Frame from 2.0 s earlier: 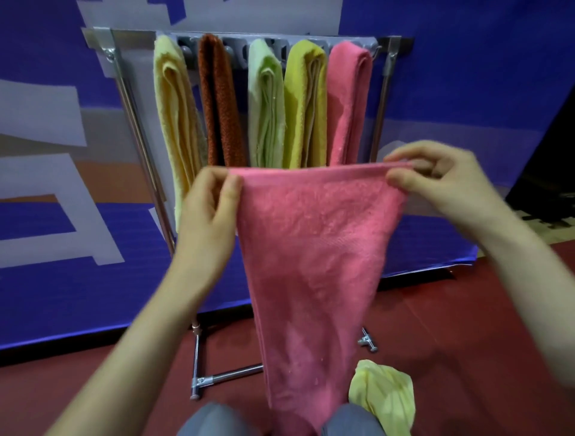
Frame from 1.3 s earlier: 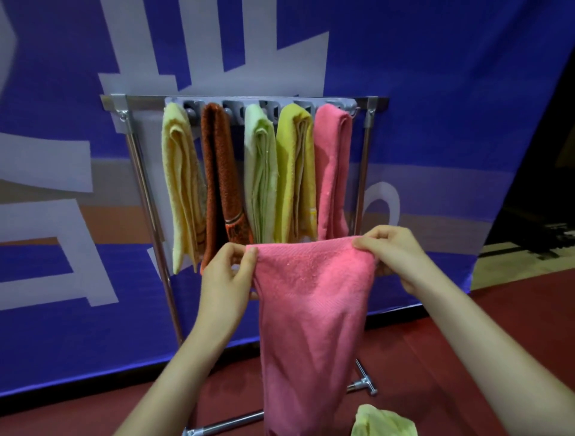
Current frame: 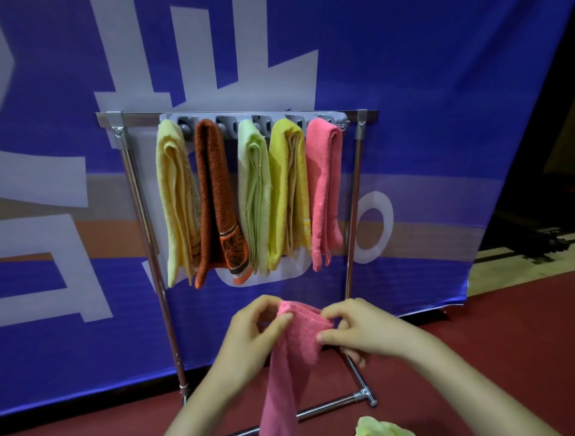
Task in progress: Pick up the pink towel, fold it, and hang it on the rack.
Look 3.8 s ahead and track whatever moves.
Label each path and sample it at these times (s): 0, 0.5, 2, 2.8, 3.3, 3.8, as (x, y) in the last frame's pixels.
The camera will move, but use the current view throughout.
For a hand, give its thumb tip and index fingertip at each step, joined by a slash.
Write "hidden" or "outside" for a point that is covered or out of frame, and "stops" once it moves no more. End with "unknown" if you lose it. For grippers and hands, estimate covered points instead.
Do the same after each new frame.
pink towel: (287, 373) (305, 350) (255, 353) (313, 367) (283, 345) (323, 358)
left hand: (291, 312)/(295, 314) (277, 251)/(282, 253) (202, 232)/(199, 242) (316, 286)/(321, 303) unknown
right hand: (310, 335)/(317, 330) (321, 250)/(331, 224) (292, 373)/(286, 374) (300, 301)/(298, 309) (326, 329)/(309, 348) (335, 265)/(302, 269)

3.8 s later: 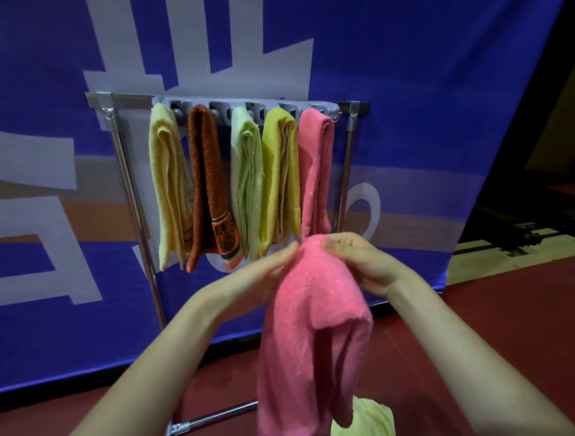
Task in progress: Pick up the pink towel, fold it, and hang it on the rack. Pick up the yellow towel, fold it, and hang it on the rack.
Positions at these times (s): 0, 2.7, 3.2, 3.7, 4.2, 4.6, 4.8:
pink towel: (310, 333) (355, 142) hidden hidden hidden hidden hidden
pale yellow towel: (367, 420) (367, 420) (367, 420) (367, 420) (351, 416) (346, 407) (340, 376)
left hand: (298, 251)/(327, 253) (349, 179)/(340, 177) (341, 365)/(343, 372) (332, 427)/outside outside (310, 435)/outside (324, 420)/(327, 415)
right hand: (324, 249)/(294, 253) (375, 170)/(362, 167) (379, 401)/(376, 403) outside outside outside (328, 426)/(328, 431)

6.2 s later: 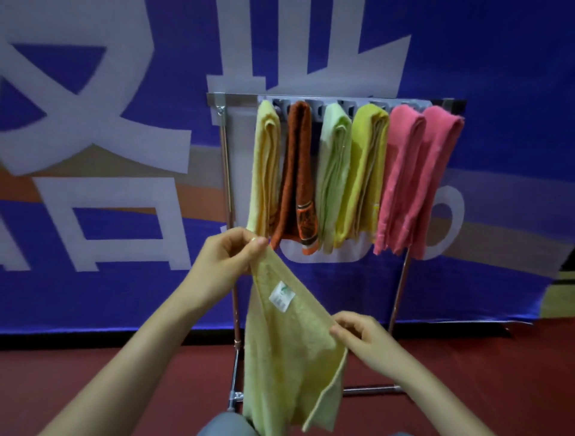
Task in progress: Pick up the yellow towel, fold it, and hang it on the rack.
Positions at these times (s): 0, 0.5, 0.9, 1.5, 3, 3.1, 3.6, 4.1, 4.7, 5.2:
pale yellow towel: (289, 351) (305, 343) (338, 348) (333, 368) (314, 384) (318, 392) (341, 425) (341, 368) (352, 435) (340, 430)
left hand: (265, 236)/(267, 252) (217, 235)/(220, 251) (255, 260)/(258, 277) (340, 293)/(345, 304) (278, 295)/(276, 326) (280, 299)/(279, 330) (281, 360)/(290, 383) (264, 279)/(279, 309) (283, 290)/(292, 315) (295, 337)/(299, 362)
right hand: (327, 326)/(322, 333) (381, 310)/(382, 320) (412, 267)/(415, 265) (361, 279)/(336, 304) (369, 328)/(381, 343) (377, 320)/(388, 336) (399, 337)/(394, 328) (429, 251)/(436, 250) (427, 291)/(437, 294) (394, 336)/(402, 343)

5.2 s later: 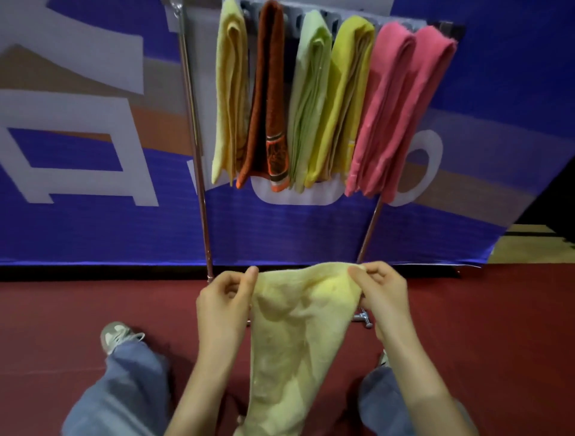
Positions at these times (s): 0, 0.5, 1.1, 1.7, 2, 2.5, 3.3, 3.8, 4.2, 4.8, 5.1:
pale yellow towel: (292, 346) (285, 345) (285, 355) (277, 364) (284, 345) (286, 373) (273, 355) (260, 353) (300, 364) (276, 345) (283, 360)
left hand: (251, 266)/(254, 287) (283, 291)/(284, 301) (294, 311)/(285, 303) (280, 319)/(286, 320) (270, 287)/(281, 289) (312, 321)/(314, 300) (285, 276)/(280, 280) (207, 286)/(202, 296) (290, 296)/(301, 307) (252, 259)/(245, 273) (255, 274)/(276, 295)
right hand: (348, 268)/(352, 273) (291, 298)/(290, 297) (306, 303)/(286, 304) (303, 330)/(307, 315) (310, 308)/(320, 288) (292, 327)/(337, 304) (283, 377)/(278, 357) (290, 350)/(286, 353) (294, 314)/(282, 320) (344, 332)/(306, 328) (322, 289)/(296, 298)

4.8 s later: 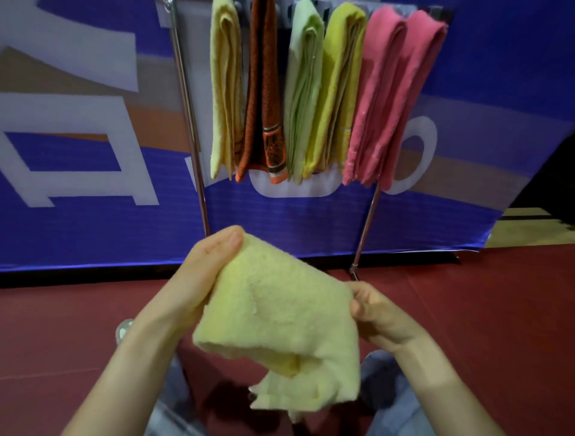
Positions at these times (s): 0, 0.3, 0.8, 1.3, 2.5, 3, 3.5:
pale yellow towel: (286, 324) (296, 336) (334, 359) (354, 399) hidden hidden hidden
left hand: (258, 238)/(250, 255) (262, 253)/(282, 277) (354, 296)/(344, 302) (368, 348)/(368, 315) unknown
right hand: (354, 308)/(314, 308) (333, 263)/(304, 276) (328, 291)/(340, 307) (416, 330)/(344, 328) unknown

